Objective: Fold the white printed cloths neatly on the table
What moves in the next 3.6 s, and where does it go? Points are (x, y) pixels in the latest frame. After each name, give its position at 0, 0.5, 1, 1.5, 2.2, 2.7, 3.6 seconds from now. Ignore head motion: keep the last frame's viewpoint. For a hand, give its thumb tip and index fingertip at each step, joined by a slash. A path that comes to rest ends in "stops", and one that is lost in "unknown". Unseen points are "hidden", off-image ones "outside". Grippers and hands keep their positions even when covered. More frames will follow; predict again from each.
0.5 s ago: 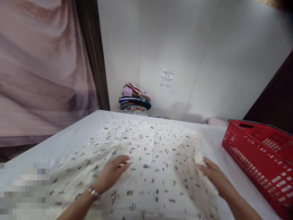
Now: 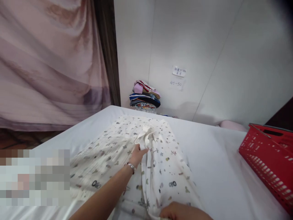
white printed shirt: (137, 165) (136, 165) (137, 160) (137, 157) (137, 153) stops
left hand: (148, 148)/(144, 146) (144, 147)/(139, 138) (138, 138)/(138, 134) (144, 136)/(145, 136) (146, 136)/(148, 133) stops

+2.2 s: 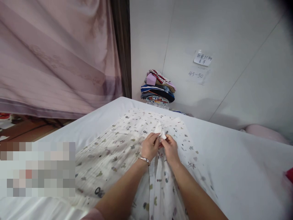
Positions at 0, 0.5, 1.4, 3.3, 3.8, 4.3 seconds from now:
white printed shirt: (146, 159) (148, 159) (147, 159) (140, 186) (141, 172) (134, 177)
left hand: (158, 138)/(161, 134) (160, 139)/(163, 135) (159, 138)/(160, 134) outside unknown
right hand: (162, 138)/(161, 137) (163, 137)/(161, 136) (163, 143)/(158, 133) (166, 148)/(158, 148) (165, 151)/(161, 153) (156, 143)/(151, 144)

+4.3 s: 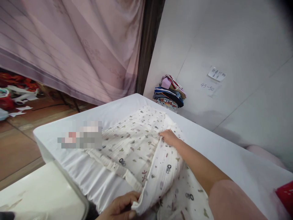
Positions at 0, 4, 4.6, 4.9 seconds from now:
white printed shirt: (149, 156) (182, 166) (170, 171) (168, 175)
left hand: (139, 214)/(144, 217) (172, 109)/(172, 109) (146, 138)/(147, 140) (148, 154)/(149, 150)

